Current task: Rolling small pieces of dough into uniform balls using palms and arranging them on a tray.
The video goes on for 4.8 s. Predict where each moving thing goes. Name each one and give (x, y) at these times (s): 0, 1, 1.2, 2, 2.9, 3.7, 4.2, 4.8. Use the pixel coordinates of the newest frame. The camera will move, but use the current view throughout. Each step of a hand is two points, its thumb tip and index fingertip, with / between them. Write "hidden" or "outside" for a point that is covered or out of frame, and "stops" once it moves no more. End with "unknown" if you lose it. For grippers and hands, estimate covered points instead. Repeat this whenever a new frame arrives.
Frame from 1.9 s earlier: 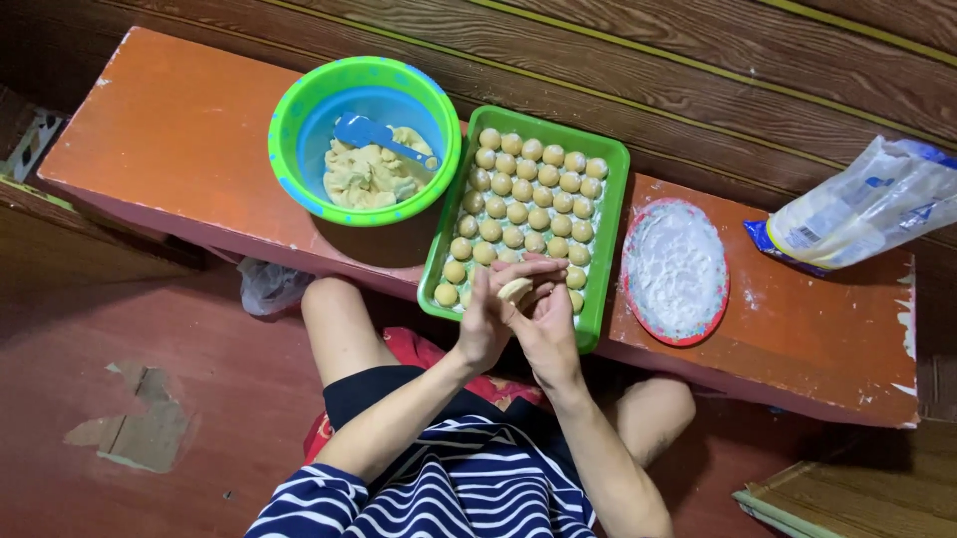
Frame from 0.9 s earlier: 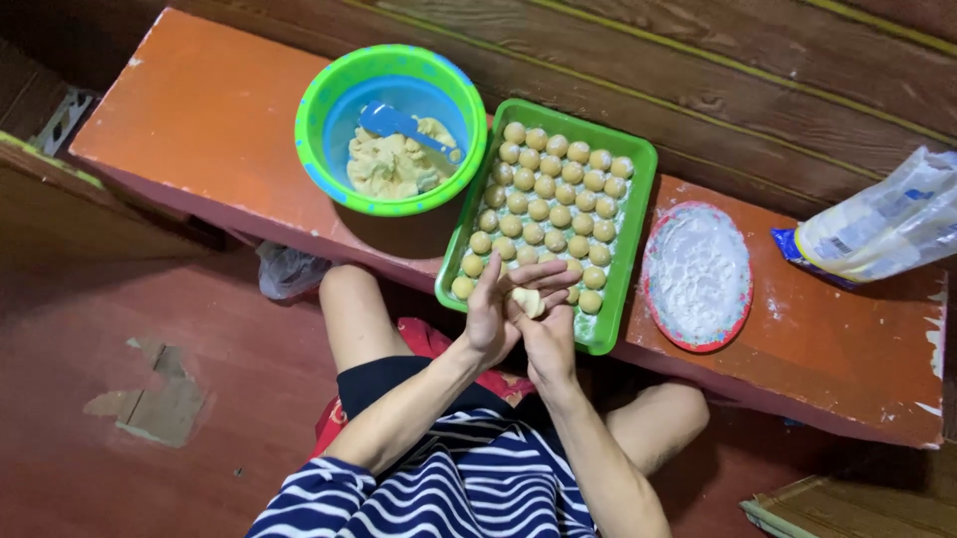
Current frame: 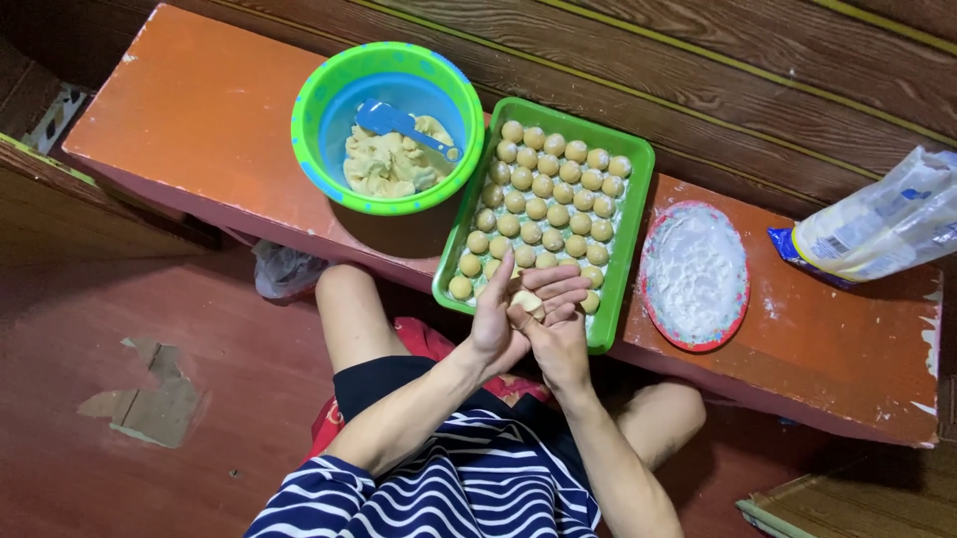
left hand: (502, 246)/(575, 262) (492, 237)/(591, 265) (484, 231)/(580, 250) (486, 227)/(563, 240) (544, 248)/(572, 212) (544, 289)/(565, 222) (516, 253)/(552, 232) (501, 254)/(560, 214)
right hand: (506, 305)/(515, 287) (519, 332)/(537, 294) (518, 317)/(519, 290) (508, 321)/(516, 286) (544, 284)/(547, 215) (566, 260)/(583, 207) (539, 287)/(551, 204) (528, 324)/(554, 220)

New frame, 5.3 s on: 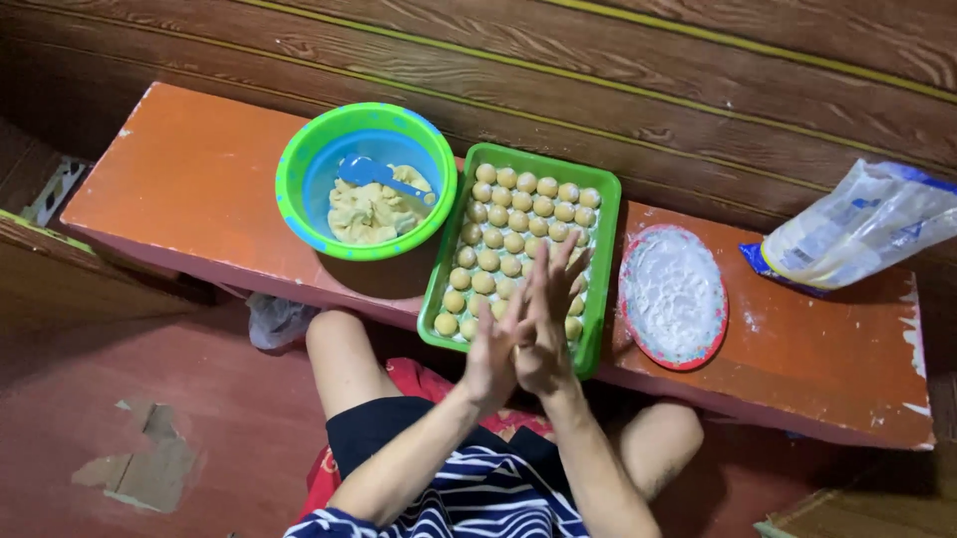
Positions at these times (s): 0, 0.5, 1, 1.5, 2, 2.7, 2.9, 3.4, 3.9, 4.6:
left hand: (470, 299)/(528, 258) (469, 280)/(526, 262) (435, 276)/(513, 248) (492, 372)/(480, 285) (440, 279)/(498, 227) (445, 286)/(528, 265) (429, 272)/(518, 251) (470, 278)/(548, 266) (426, 282)/(505, 247) (430, 268)/(504, 229)
right hand: (519, 348)/(533, 251) (470, 398)/(490, 287) (473, 380)/(494, 274) (495, 377)/(524, 267) (475, 398)/(503, 287) (467, 394)/(489, 287) (440, 394)/(469, 302) (469, 363)/(499, 278) (454, 412)/(481, 299) (473, 415)/(499, 305)

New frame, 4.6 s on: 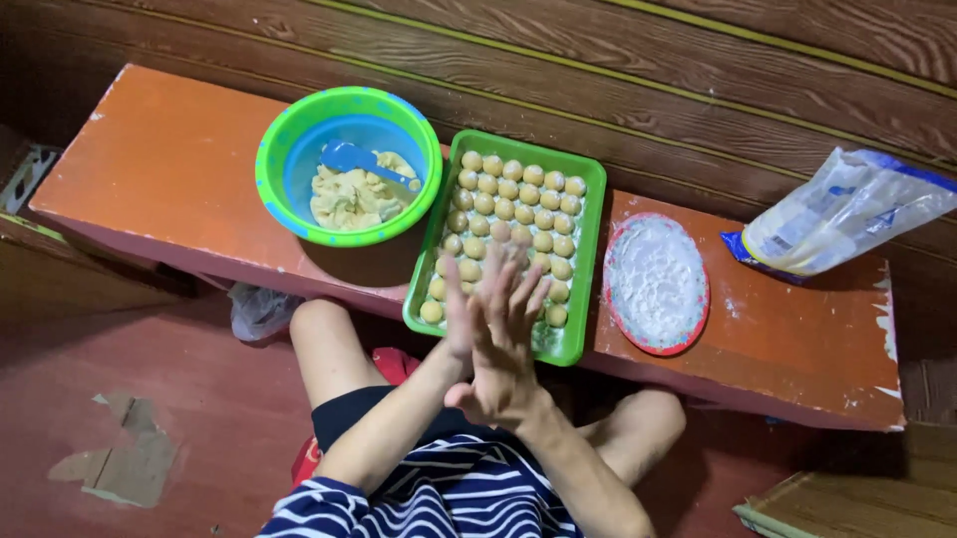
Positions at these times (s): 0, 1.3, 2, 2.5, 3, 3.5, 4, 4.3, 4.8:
left hand: (414, 255)/(488, 216) (396, 257)/(487, 220) (426, 252)/(511, 230) (446, 264)/(549, 278) (392, 270)/(485, 229) (436, 272)/(528, 266) (405, 276)/(491, 248) (412, 274)/(493, 252) (452, 278)/(535, 288)
right hand: (460, 401)/(484, 291) (421, 415)/(427, 310) (431, 418)/(440, 292) (463, 362)/(483, 259) (422, 411)/(427, 296) (450, 368)/(460, 269) (425, 385)/(434, 288) (446, 372)/(479, 275) (435, 384)/(450, 288)

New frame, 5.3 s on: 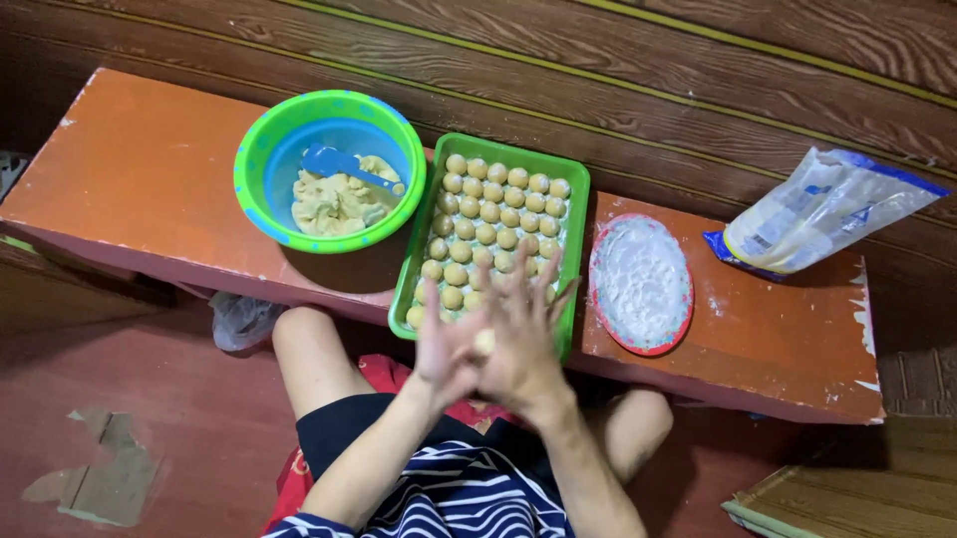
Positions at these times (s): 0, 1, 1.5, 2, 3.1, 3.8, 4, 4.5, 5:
small pale yellow dough ball: (486, 342) (498, 341) (487, 342) (477, 344) hidden hidden (439, 354) (449, 333) (458, 313)
left hand: (427, 268)/(512, 280) (429, 265)/(537, 266) (441, 273)/(525, 259) (412, 256)/(527, 258) (403, 296)/(462, 253) (389, 286)/(490, 273) (374, 283)/(471, 264) (414, 274)/(501, 283) (407, 247)/(474, 224)
right hand: (441, 368)/(468, 262) (468, 371)/(490, 264) (418, 390)/(419, 297) (442, 379)/(452, 274) (386, 423)/(374, 337) (380, 406)/(378, 318) (399, 395)/(391, 315) (414, 362)/(426, 277) (456, 331)/(466, 288)

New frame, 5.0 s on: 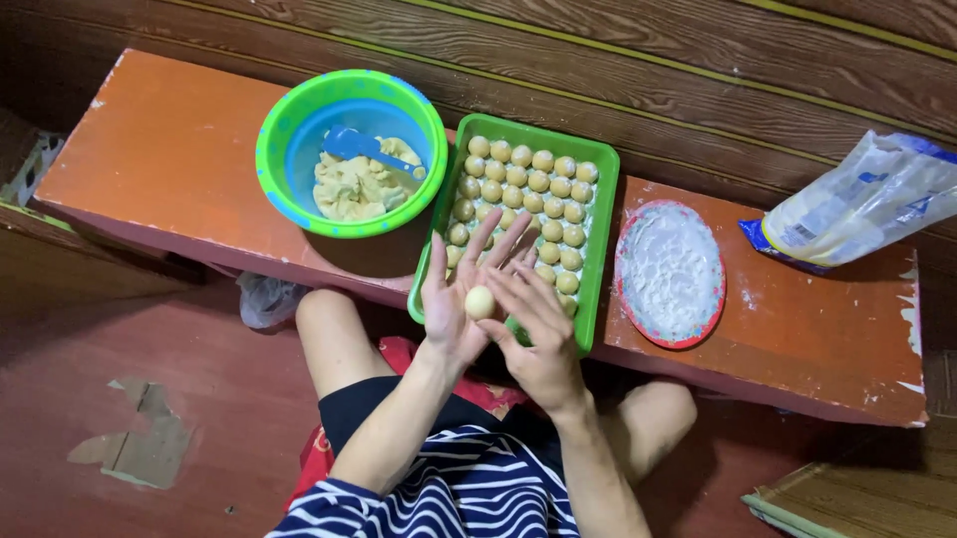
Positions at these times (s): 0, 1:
small pale yellow dough ball: (478, 302) (512, 295)
left hand: (426, 234)/(496, 209) (501, 288)/(527, 298)
right hand: (475, 320)/(487, 277) (491, 316)/(506, 275)

